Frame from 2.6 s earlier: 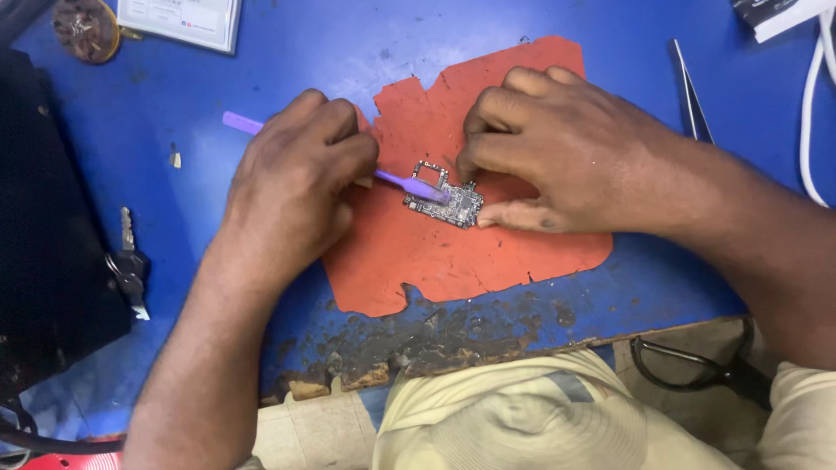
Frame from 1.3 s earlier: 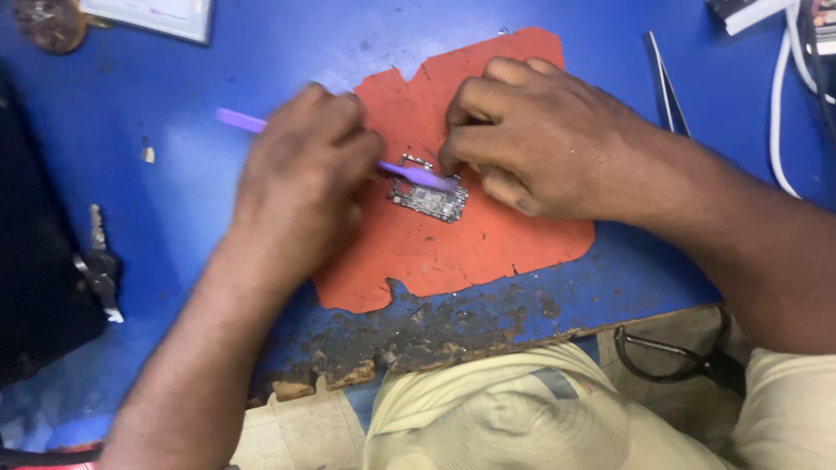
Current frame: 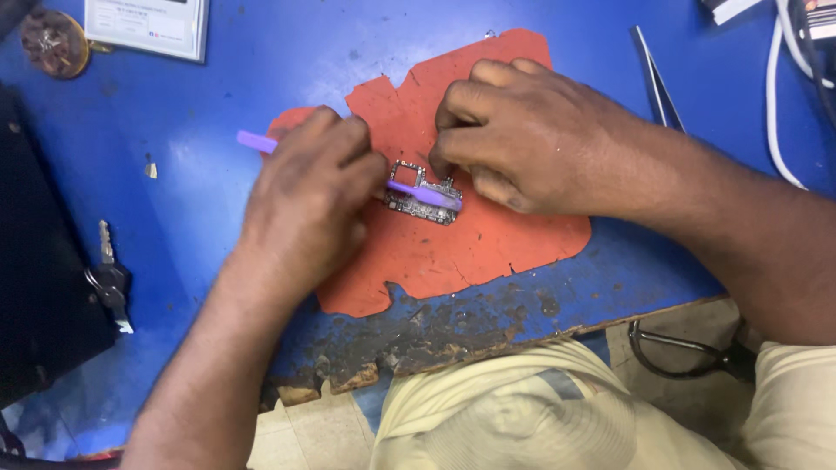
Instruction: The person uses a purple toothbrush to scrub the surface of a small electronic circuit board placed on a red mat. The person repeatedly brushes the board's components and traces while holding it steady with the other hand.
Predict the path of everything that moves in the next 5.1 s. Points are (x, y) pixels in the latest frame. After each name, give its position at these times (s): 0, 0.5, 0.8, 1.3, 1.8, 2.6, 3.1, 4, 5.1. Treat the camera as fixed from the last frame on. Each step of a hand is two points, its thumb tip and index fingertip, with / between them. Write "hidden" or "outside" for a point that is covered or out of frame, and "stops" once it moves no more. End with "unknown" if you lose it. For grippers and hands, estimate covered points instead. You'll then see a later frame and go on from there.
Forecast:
purple toothbrush: (349, 171) (314, 159) (313, 164) (344, 179) (327, 170) (344, 183) (324, 172) (310, 173) (345, 190)
left hand: (351, 202)/(367, 184) (323, 185)/(338, 165) (320, 184)/(333, 176) (347, 197)/(359, 190) (342, 187)/(344, 178) (359, 199)/(370, 191) (344, 191)/(349, 180) (314, 196)/(330, 186) (360, 200)/(367, 199)

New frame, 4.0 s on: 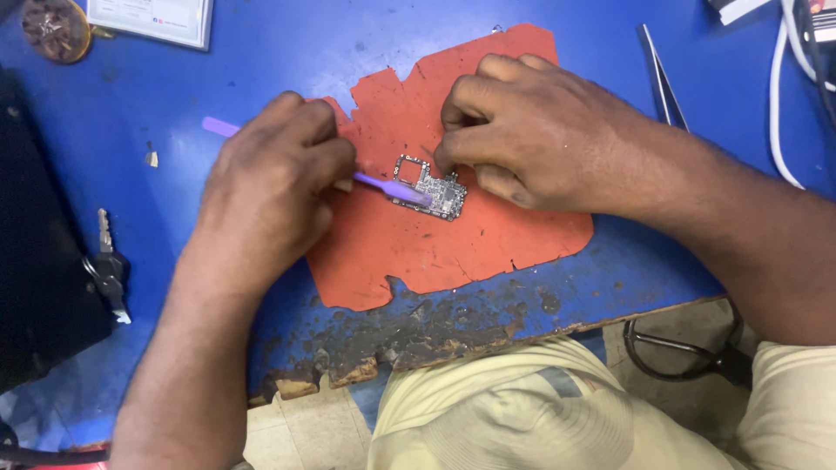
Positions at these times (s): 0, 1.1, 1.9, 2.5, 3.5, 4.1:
purple toothbrush: (317, 162) (352, 180) (324, 157) (362, 176) stops
left hand: (321, 185)/(338, 176) (367, 191)/(374, 189) (339, 175)/(340, 169) (375, 189)/(384, 185) (373, 193)/(379, 188) (389, 189)/(382, 189)

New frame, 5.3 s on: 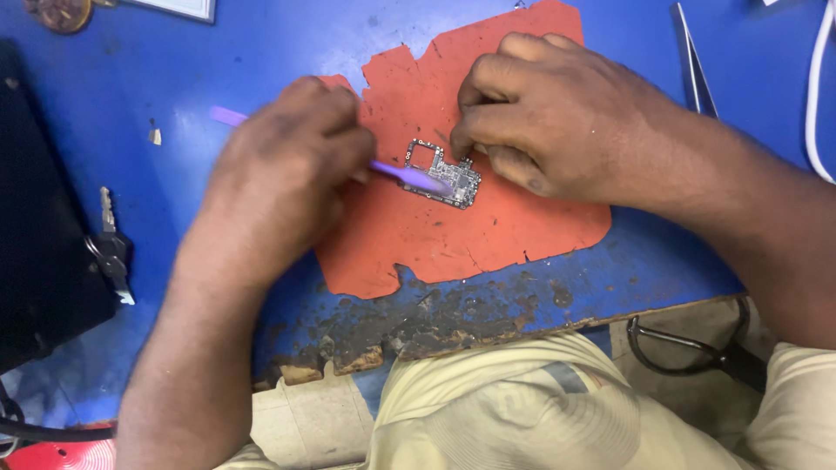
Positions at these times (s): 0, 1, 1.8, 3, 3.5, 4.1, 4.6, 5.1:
purple toothbrush: (330, 151) (331, 148) (355, 155) (323, 136) (360, 159) (369, 160) (338, 150) (358, 161)
left hand: (345, 182)/(349, 168) (344, 167)/(348, 163) (374, 174)/(383, 165) (339, 160)/(345, 153) (378, 172)/(386, 166) (398, 178)/(390, 175) (358, 169)/(360, 164) (375, 181)/(386, 170)

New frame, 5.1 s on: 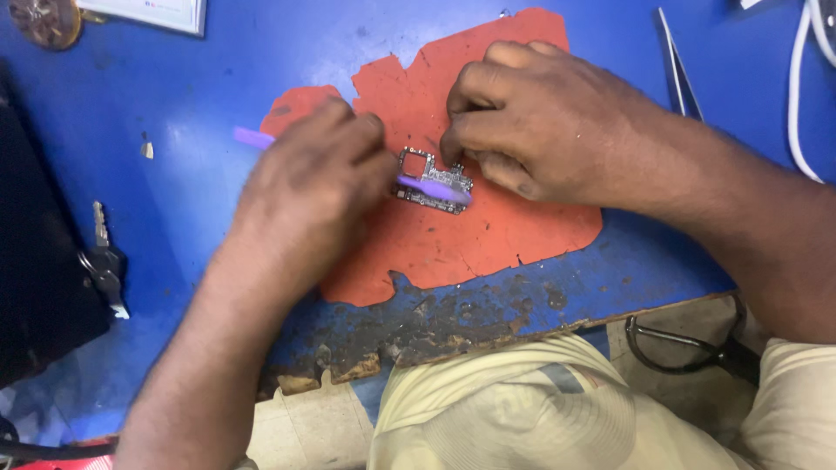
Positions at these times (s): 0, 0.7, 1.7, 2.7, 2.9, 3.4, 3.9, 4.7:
purple toothbrush: (353, 167) (361, 172) (345, 158) (350, 161) (317, 147) (347, 174) (317, 157) (350, 178)
left hand: (370, 186)/(381, 176) (387, 185)/(385, 182) (372, 173)/(372, 167) (378, 174)/(374, 173) (336, 164)/(341, 163) (370, 192)/(369, 188) (324, 184)/(336, 173) (371, 192)/(383, 184)

